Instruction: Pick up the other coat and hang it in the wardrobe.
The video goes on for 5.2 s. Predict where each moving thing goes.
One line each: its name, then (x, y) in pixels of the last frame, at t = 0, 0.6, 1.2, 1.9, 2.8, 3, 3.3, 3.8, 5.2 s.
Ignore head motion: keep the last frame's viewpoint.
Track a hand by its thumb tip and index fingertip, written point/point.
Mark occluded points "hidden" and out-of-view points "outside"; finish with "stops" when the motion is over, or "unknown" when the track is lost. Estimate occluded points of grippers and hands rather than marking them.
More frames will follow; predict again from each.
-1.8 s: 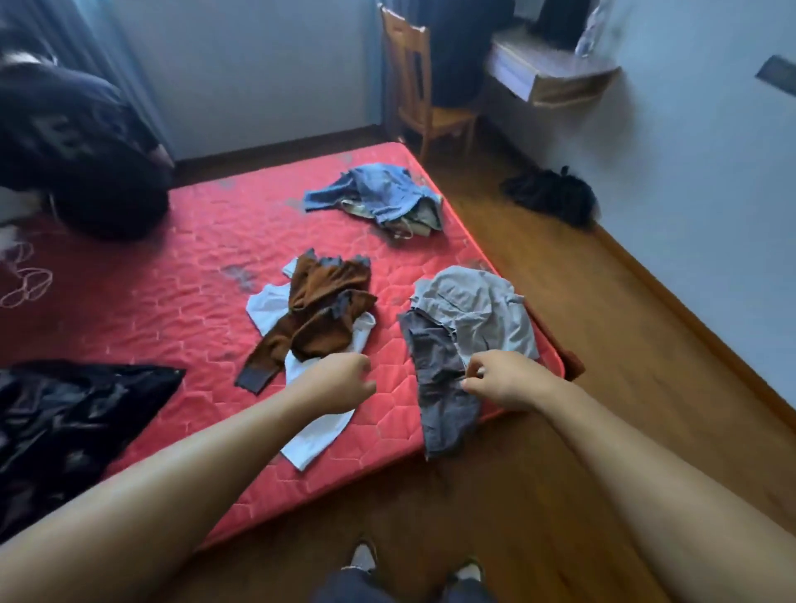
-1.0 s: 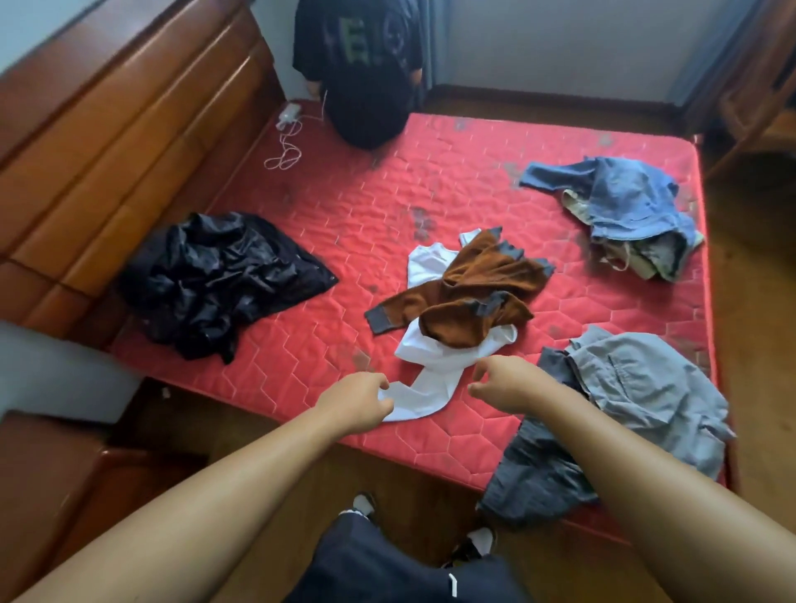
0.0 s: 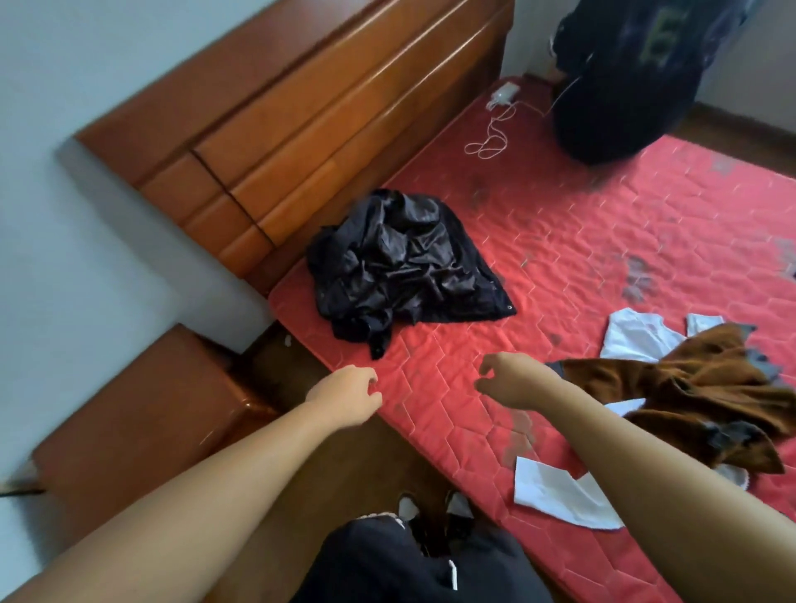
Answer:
black coat: (400, 267) (400, 267) (394, 263) (365, 266) (150, 381) (31, 436) outside outside outside
left hand: (379, 391)/(375, 378) (323, 317)/(323, 311) (323, 283)/(324, 285) (280, 204)/(279, 196) outside outside unknown
right hand: (478, 381)/(486, 373) (385, 286)/(389, 262) (355, 252)/(352, 241) (299, 191)/(316, 181) (54, 208)/(54, 137) (9, 239)/outside outside outside unknown

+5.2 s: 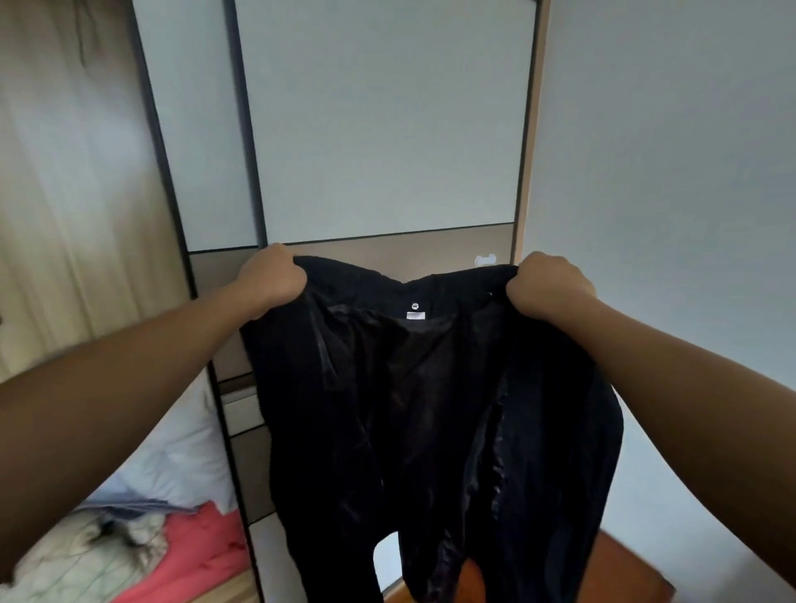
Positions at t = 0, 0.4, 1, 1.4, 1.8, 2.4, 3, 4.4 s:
black coat: (435, 429) (281, 429) outside outside outside (10, 247) (41, 324) hidden
left hand: (284, 278)/(292, 286) (136, 274)/(157, 280) outside outside outside outside (29, 328)/(24, 308) outside
right hand: (528, 283)/(528, 289) (371, 262)/(372, 273) (97, 237)/(100, 249) (68, 216)/(72, 224) (98, 212)/(105, 215) (129, 218)/(136, 220) (113, 301)/(141, 292) (79, 15)/(88, 6)

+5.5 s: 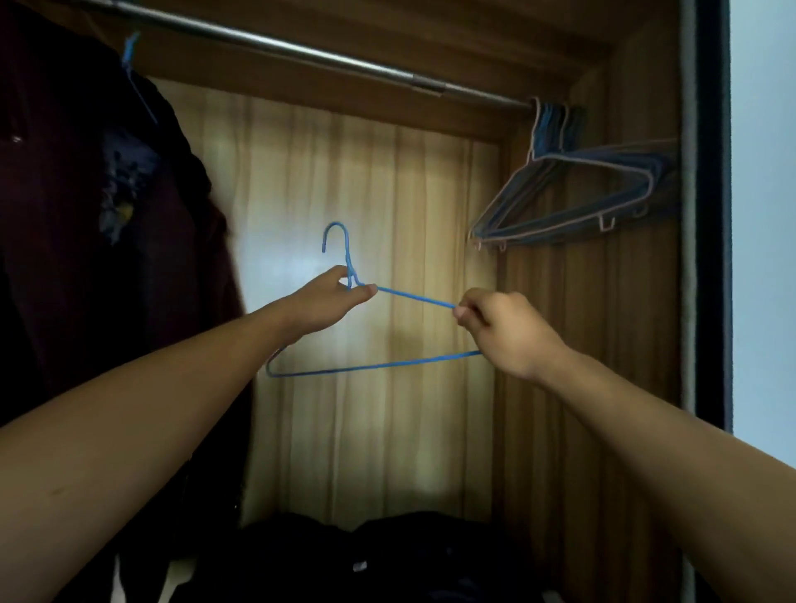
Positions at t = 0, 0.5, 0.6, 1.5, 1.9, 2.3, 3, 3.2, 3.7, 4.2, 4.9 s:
black coat: (367, 566) (367, 566) (367, 566) outside outside outside outside outside (325, 568) (321, 409) (424, 260)
blue wire hanger: (367, 329) (328, 486) (325, 510) (355, 526) (350, 501) (350, 523) (361, 560) (360, 529) (368, 413) (375, 256) (409, 94)
left hand: (375, 285)/(361, 282) (331, 422)/(329, 432) (327, 447)/(323, 458) (360, 469)/(355, 481) (352, 442)/(349, 453) (365, 477)/(361, 488) (267, 569)/(251, 560) (282, 498)/(275, 510) (348, 447)/(334, 411) (365, 289)/(349, 264) (407, 128)/(387, 105)
right hand: (459, 307)/(467, 322) (430, 473)/(442, 483) (437, 499)/(448, 509) (423, 494)/(425, 496) (426, 455)/(441, 462) (378, 522)/(398, 512) (401, 561)/(403, 531) (399, 531)/(401, 512) (406, 433)/(416, 437) (431, 284)/(448, 280) (476, 112)/(508, 108)

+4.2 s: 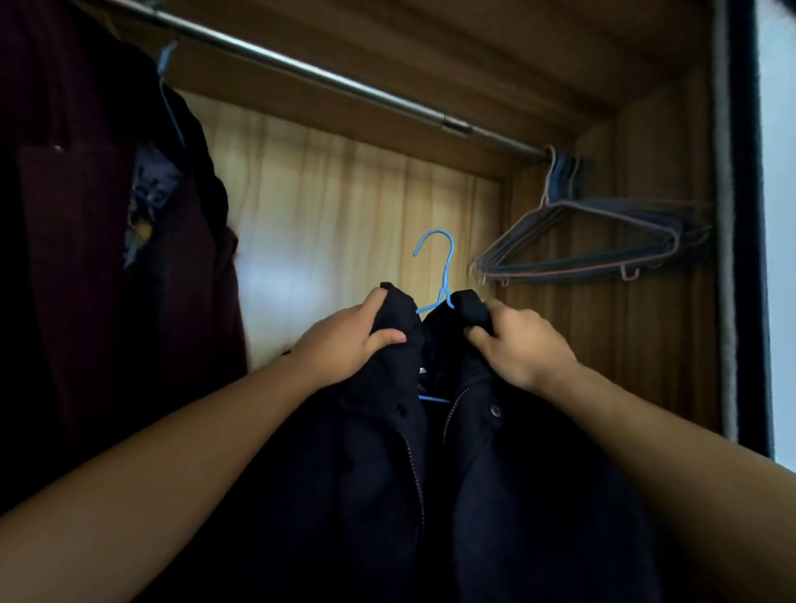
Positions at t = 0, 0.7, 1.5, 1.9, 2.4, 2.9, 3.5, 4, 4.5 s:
black coat: (429, 479) (471, 308) (498, 315) (489, 341) (477, 329) (487, 352) (480, 376) (485, 376) (493, 387)
blue wire hanger: (440, 305) (477, 145) (504, 186) (499, 178) stops
left hand: (400, 329)/(380, 302) (439, 172)/(417, 148) (453, 197)/(437, 188) (439, 252)/(426, 213) (468, 249)/(467, 211) (452, 287)/(448, 262) (417, 293)/(406, 283) (422, 270)/(418, 265) (450, 292)/(440, 277)
right hand: (468, 328)/(481, 323) (513, 166)/(540, 165) (531, 193)/(539, 186) (548, 231)/(548, 216) (486, 207)/(472, 206) (481, 269)/(491, 251) (481, 329)/(489, 328) (492, 305)/(488, 302) (485, 324)/(491, 283)

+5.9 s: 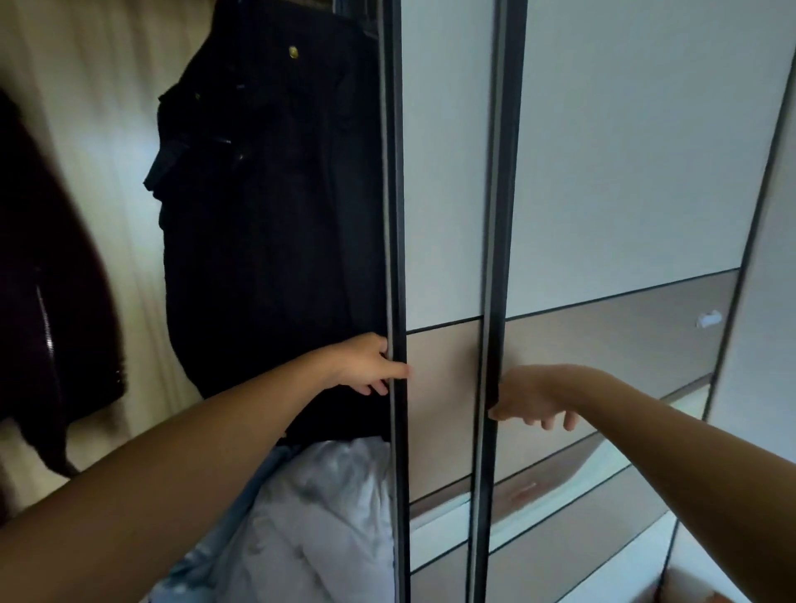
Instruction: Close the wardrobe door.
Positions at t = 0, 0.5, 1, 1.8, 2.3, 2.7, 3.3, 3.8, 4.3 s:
sliding wardrobe door without handle: (442, 311) (406, 336) (321, 355) (211, 368) (201, 368) (207, 367) (226, 363) (226, 366) (286, 385)
left hand: (416, 373)/(401, 365) (333, 393)/(324, 382) (42, 494)/outside outside outside outside outside outside outside
right hand: (492, 413)/(505, 404) (439, 424)/(458, 414) (271, 441)/(295, 439) (108, 464)/(56, 356) (109, 489)/(30, 365) (101, 485)/(18, 363) (85, 487)/(10, 361) (24, 498)/outside outside/(68, 590)

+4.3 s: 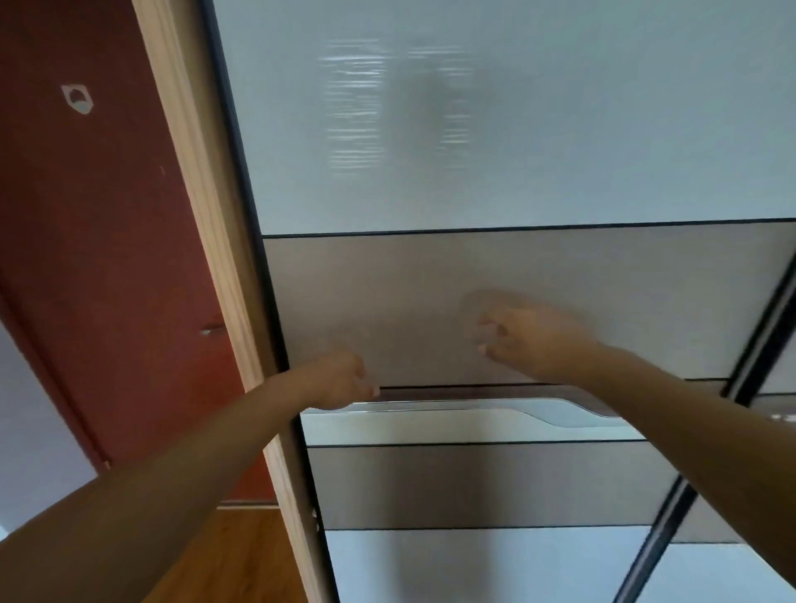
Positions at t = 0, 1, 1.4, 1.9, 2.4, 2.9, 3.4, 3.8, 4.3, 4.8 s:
sliding wardrobe door with white handle: (734, 547) (734, 547) (734, 547) outside outside outside (781, 250) (674, 258) (563, 267) (489, 273)
left hand: (379, 387)/(366, 383) outside outside outside outside outside (769, 353)/outside (666, 358)/(745, 305) (552, 360)/(627, 309) (479, 363)/(550, 307)
right hand: (481, 346)/(483, 329) outside outside outside outside outside outside outside outside (768, 328)/(764, 304)

